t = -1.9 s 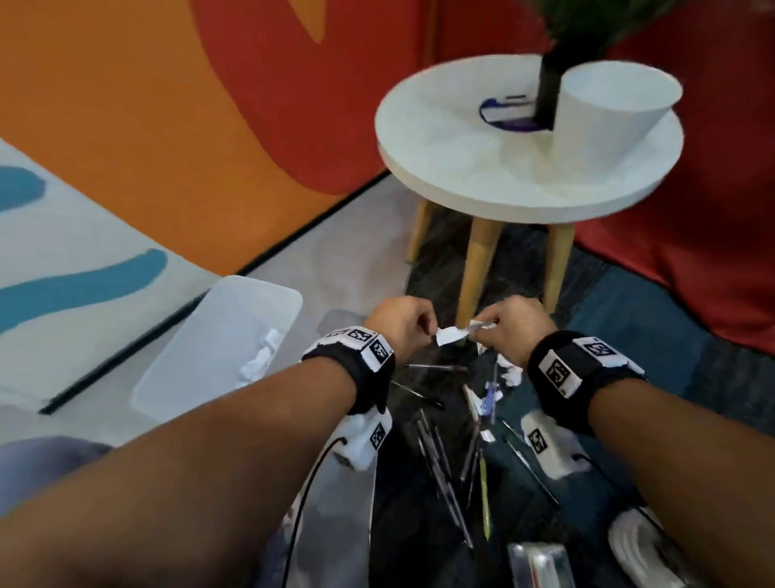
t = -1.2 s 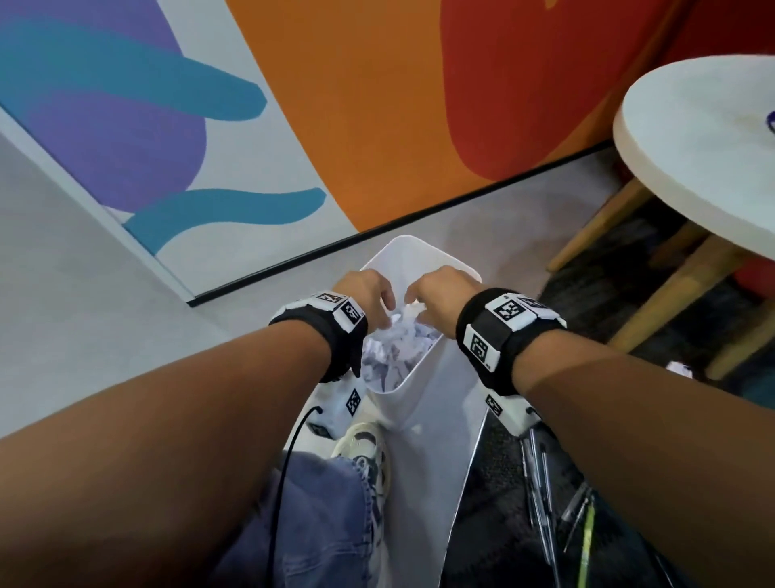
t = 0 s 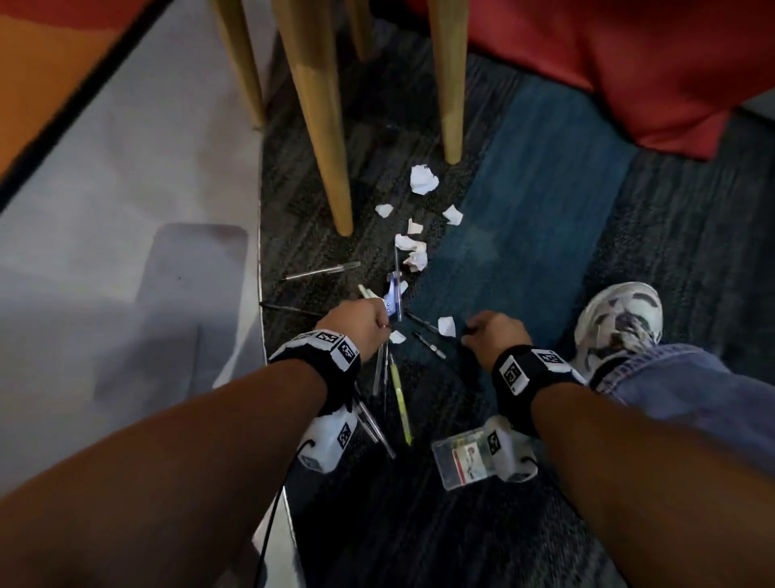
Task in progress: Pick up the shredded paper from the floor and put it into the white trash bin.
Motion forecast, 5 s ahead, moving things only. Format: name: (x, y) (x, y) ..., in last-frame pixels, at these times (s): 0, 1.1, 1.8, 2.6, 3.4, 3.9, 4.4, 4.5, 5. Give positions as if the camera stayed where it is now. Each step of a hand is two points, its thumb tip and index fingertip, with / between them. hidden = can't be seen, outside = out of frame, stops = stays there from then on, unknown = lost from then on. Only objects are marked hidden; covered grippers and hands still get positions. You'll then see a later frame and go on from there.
small white paper scrap: (397, 337) (400, 284) (397, 274) (393, 260) outside hidden hidden hidden hidden
bunch of white paper scraps: (413, 253) (403, 235) (420, 261) (419, 238) outside hidden hidden hidden hidden
left hand: (382, 328)/(384, 329) (394, 287)/(394, 293) (393, 283)/(398, 281) (395, 233)/(397, 235) outside outside (66, 236)/(118, 220) (188, 233)/(221, 225) (373, 250)/(379, 249)
right hand: (463, 339)/(467, 330) (402, 260)/(397, 262) (424, 262)/(431, 265) (421, 246)/(420, 248) outside outside (187, 235)/(174, 232) (296, 239)/(281, 243) (419, 273)/(436, 259)

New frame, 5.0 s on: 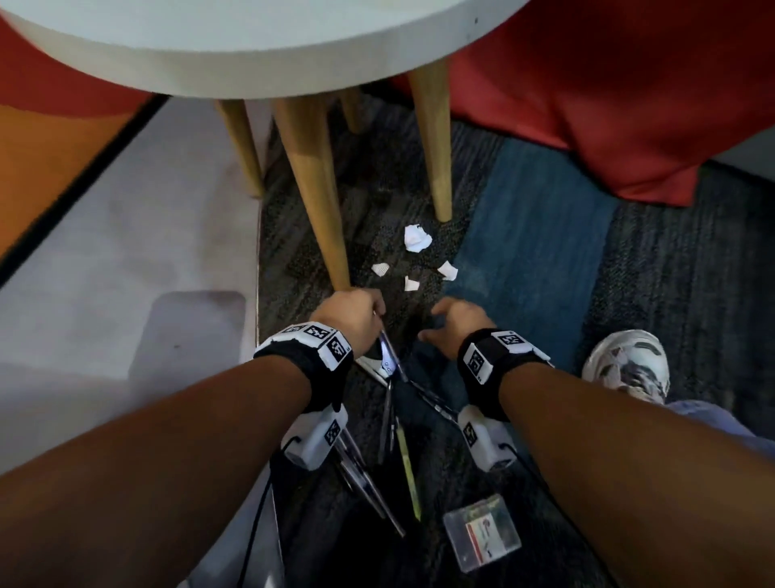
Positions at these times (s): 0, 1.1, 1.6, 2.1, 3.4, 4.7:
large crumpled white paper: (417, 238) (417, 238) (417, 238) (417, 238) (288, 280) hidden
small white paper scrap: (380, 269) hidden (391, 284) (402, 280) hidden hidden
folded white paper scrap: (448, 270) hidden hidden hidden (306, 323) hidden
left hand: (372, 314)/(379, 313) (379, 282)/(385, 280) (380, 279)/(391, 274) (396, 275)/(393, 276) (282, 321)/(286, 310) outside
right hand: (419, 334)/(435, 318) (403, 296)/(407, 291) (440, 312)/(429, 310) (440, 313)/(429, 310) (306, 315)/(306, 311) outside

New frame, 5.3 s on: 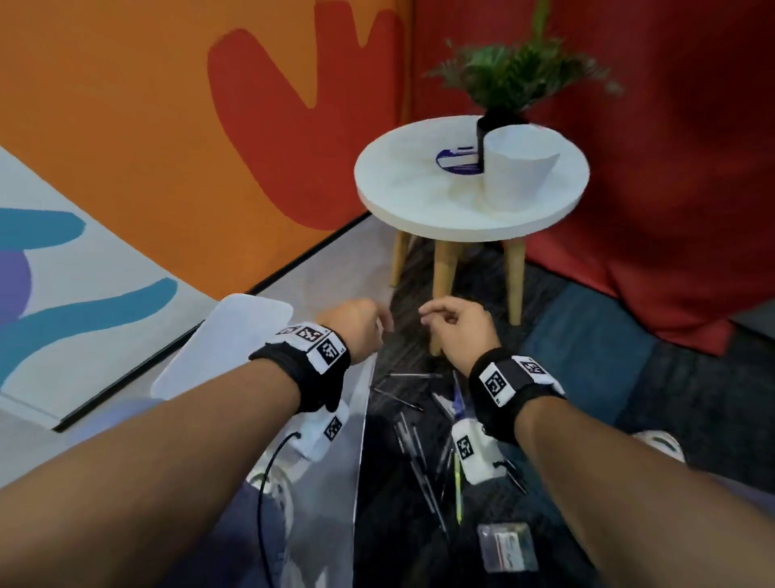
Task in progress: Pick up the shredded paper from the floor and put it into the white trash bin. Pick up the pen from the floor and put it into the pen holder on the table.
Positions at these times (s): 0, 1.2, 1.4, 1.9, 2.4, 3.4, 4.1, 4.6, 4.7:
black-capped pen: (389, 391) (389, 391) (385, 389) (405, 404) (425, 378) (475, 207) (505, 94) (500, 130) (502, 132)
black-grip pen: (513, 478) (513, 478) (485, 452) (486, 459) (489, 406) (498, 220) (548, 99) (509, 134) (513, 136)
left hand: (372, 333)/(389, 330) (407, 402)/(410, 404) (409, 409)/(413, 399) (388, 406)/(405, 399) (415, 384)/(422, 376) (491, 212)/(488, 215) (513, 67)/(501, 76) (515, 117)/(493, 125) (515, 114)/(497, 120)
right hand: (426, 316)/(417, 315) (487, 444)/(496, 445) (490, 451)/(501, 446) (486, 468)/(494, 468) (490, 416)/(490, 413) (493, 232)/(478, 235) (550, 92)/(547, 85) (510, 132)/(521, 129) (512, 127)/(516, 124)

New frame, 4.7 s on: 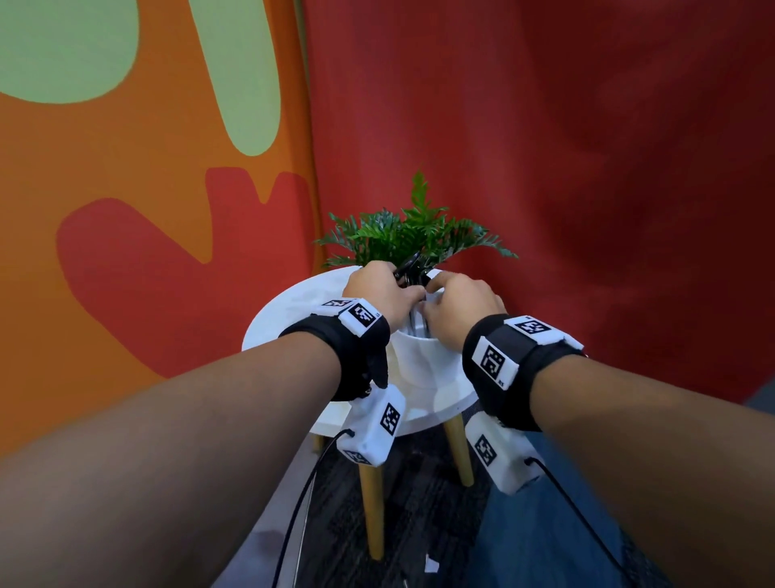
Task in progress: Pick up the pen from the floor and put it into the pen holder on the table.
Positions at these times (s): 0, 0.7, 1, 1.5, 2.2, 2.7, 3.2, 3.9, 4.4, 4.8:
black-capped pen: (411, 303) (430, 302) (429, 304) (422, 309) stops
clear capped pen: outside outside outside outside outside outside outside (360, 558) (393, 392) (394, 254)
gray translucent pen: outside outside outside outside outside outside outside (461, 580) (456, 380) (446, 273)
left hand: (421, 285)/(403, 291) (453, 260)/(439, 254) (441, 267)/(425, 246) (438, 292)/(418, 292) (383, 578)/outside outside outside (361, 582)/(353, 566) (397, 370)/(385, 391) (390, 236)/(389, 218)
right hand: (421, 298)/(425, 292) (501, 373)/(504, 359) (500, 391)/(502, 381) (477, 425)/(482, 413) outside outside outside (458, 552)/(459, 549) (446, 343)/(442, 323) (450, 247)/(447, 227)

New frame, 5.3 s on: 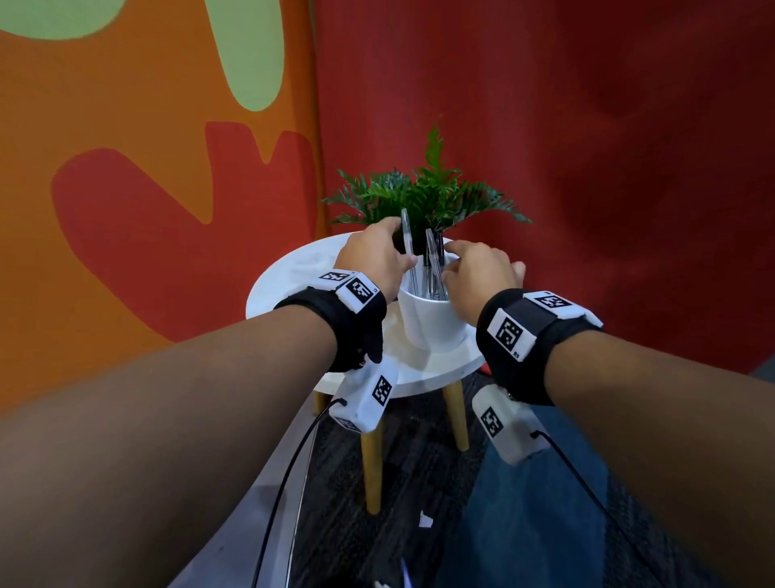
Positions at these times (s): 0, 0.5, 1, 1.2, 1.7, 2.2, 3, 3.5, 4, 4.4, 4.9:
clear capped pen: (409, 249) (421, 263) hidden hidden hidden hidden hidden hidden hidden hidden hidden
slim clear pen: outside outside outside outside outside outside outside (410, 469) (404, 318) (434, 216) (441, 192)
black pen: outside outside outside outside outside outside outside (437, 493) (441, 352) (484, 257) (482, 221)
left hand: (416, 251)/(403, 215) (440, 288)/(439, 296) (421, 507)/(410, 526) (391, 583)/outside outside outside outside (413, 477)/(420, 461) (413, 307)/(419, 311) (411, 225)/(464, 205) (425, 225)/(421, 181)
right hand: (454, 265)/(439, 248) (489, 317)/(489, 307) (482, 538)/(473, 532) outside outside outside outside (437, 502)/(437, 494) (442, 367)/(441, 366) (477, 260)/(474, 265) (475, 225)/(474, 218)

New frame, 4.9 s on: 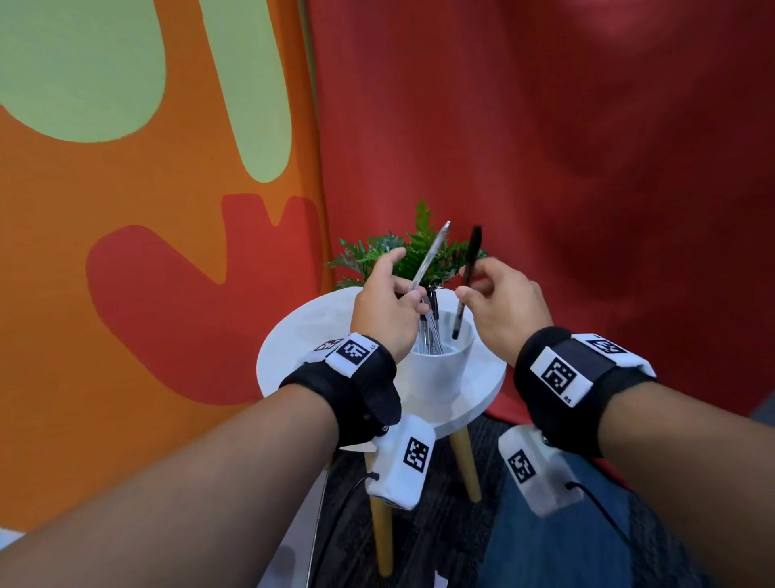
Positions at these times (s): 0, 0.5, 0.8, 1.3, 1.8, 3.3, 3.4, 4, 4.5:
slim clear pen: (429, 258) (410, 294) (414, 315) (404, 322) (404, 322) (404, 322) (404, 322) (404, 322) hidden
black pen: (466, 281) (445, 307) (438, 317) (465, 317) (465, 317) (465, 317) (465, 317) (465, 317) hidden
black pen: hidden hidden hidden hidden hidden outside outside (355, 499) (397, 285)
yellow-green pen: outside outside outside outside outside outside outside (458, 532) (461, 283)
left hand: (416, 288)/(410, 249) (435, 310)/(411, 340) (435, 317)/(411, 327) (423, 405)/(427, 404) outside outside outside (357, 494)/(358, 486) (394, 280)/(396, 261)
right hand: (461, 285)/(460, 278) (434, 322)/(446, 315) (435, 320)/(440, 310) (481, 413)/(482, 399) outside outside outside (458, 523)/(459, 518) (462, 293)/(463, 291)

